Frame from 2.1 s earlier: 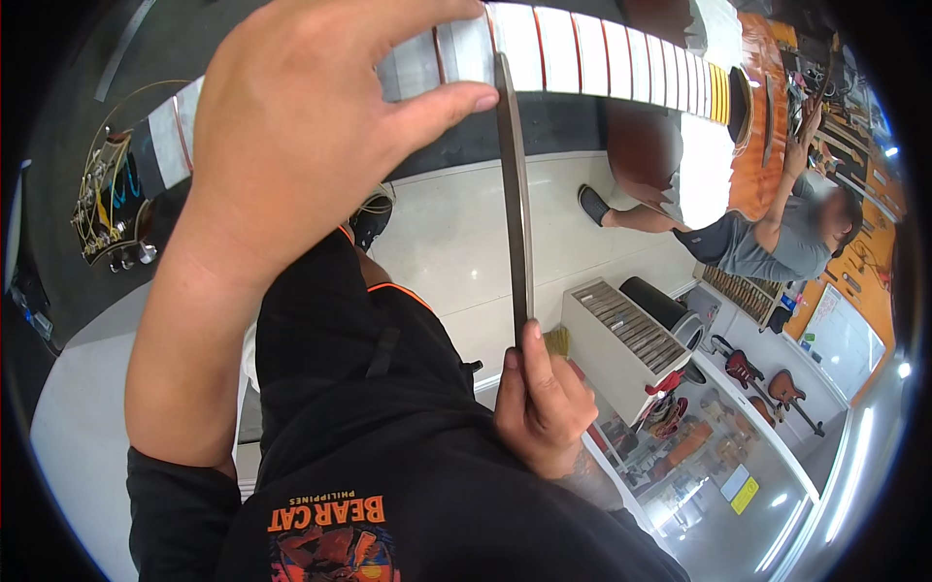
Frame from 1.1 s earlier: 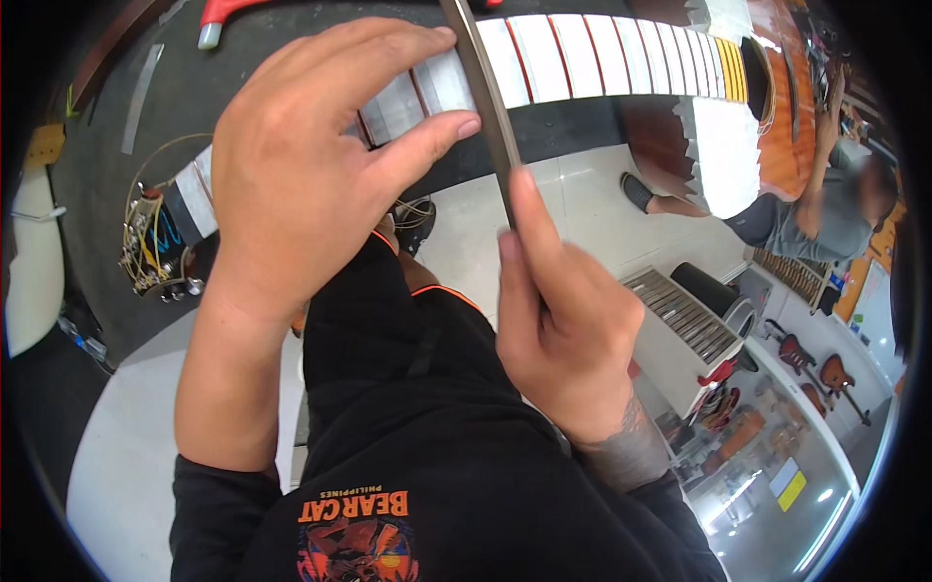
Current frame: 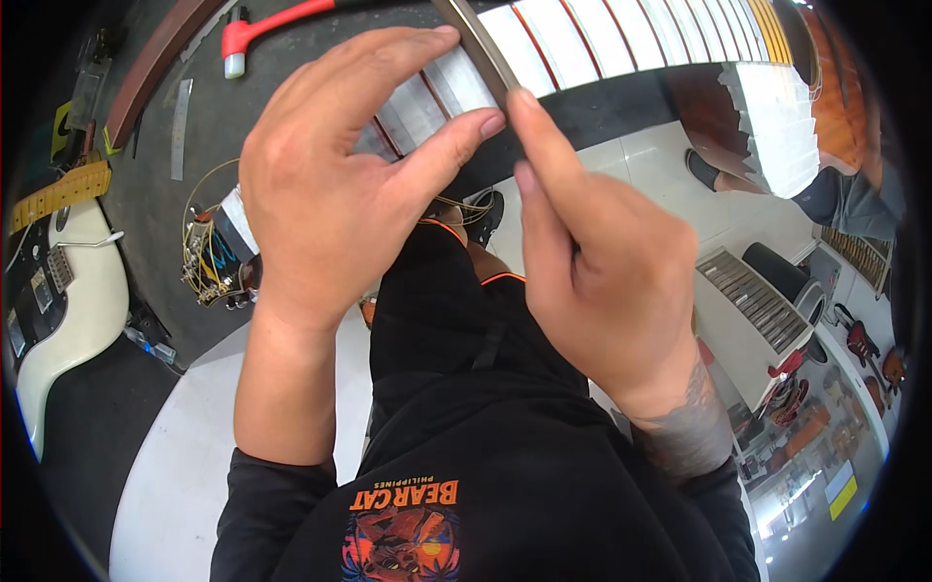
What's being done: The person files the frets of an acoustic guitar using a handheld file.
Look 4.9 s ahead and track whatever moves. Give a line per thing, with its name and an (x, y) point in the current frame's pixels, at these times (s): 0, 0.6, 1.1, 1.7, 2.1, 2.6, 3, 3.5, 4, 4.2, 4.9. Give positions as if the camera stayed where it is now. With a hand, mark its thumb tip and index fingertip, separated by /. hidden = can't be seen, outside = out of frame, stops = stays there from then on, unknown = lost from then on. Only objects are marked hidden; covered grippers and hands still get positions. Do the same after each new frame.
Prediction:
long metal fret file: (492, 70) (499, 54) (554, 233) (499, 120) (490, 115) (545, 209) (469, 49) (538, 200) (526, 170) (516, 145) (480, 72)
left hand: (458, 122)/(436, 45) (456, 120)/(434, 45) (467, 126)/(443, 45) (461, 133)/(442, 50) (464, 131)/(438, 42) (469, 140)/(434, 46) (473, 142)/(443, 48) (474, 143)/(451, 54) (471, 139)/(448, 51) (466, 136)/(447, 50) (456, 130)/(441, 48)
right hand: (552, 210)/(531, 122) (554, 178)/(526, 101) (584, 377)/(591, 334) (546, 267)/(545, 186) (556, 288)/(544, 212) (584, 365)/(589, 317) (523, 169)/(502, 82) (579, 347)/(584, 295) (569, 324)/(573, 270) (570, 303)/(567, 239) (532, 196)/(520, 105)

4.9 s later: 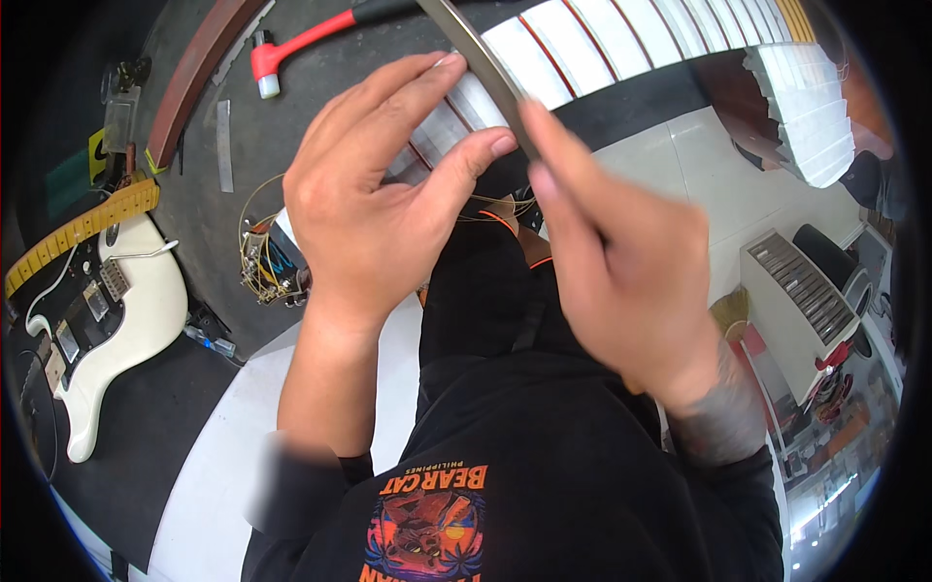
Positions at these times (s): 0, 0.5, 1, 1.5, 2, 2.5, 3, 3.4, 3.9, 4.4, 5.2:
long metal fret file: (498, 84) (593, 180) (575, 200) (514, 112) (479, 55) (515, 100) (545, 148) (595, 124) (610, 201) (613, 160) (578, 95)
left hand: (485, 139)/(458, 65) (495, 136)/(456, 65) (489, 130)/(452, 63) (476, 129)/(446, 59) (478, 130)/(449, 59) (491, 144)/(459, 63) (500, 157)/(463, 68) (494, 141)/(458, 64) (501, 134)/(480, 72) (513, 129)/(484, 67) (513, 130)/(478, 65)
right hand: (560, 199)/(539, 114) (630, 339)/(633, 290) (622, 348)/(625, 306) (571, 227)/(549, 151) (539, 172)/(513, 94) (565, 223)/(549, 148) (596, 291)/(593, 233) (637, 283)/(637, 221) (630, 353)/(628, 319) (634, 311)/(626, 265) (625, 257)/(602, 185)

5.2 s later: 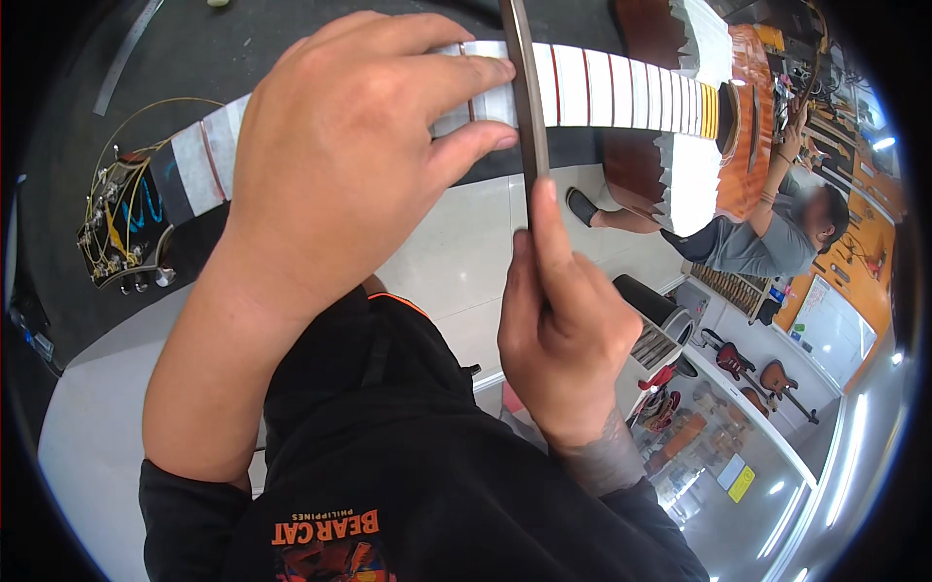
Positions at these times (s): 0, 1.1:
long metal fret file: (532, 124) (559, 215)
left hand: (491, 130)/(507, 63) (484, 136)/(463, 79)
right hand: (525, 274)/(535, 203) (535, 352)/(550, 320)

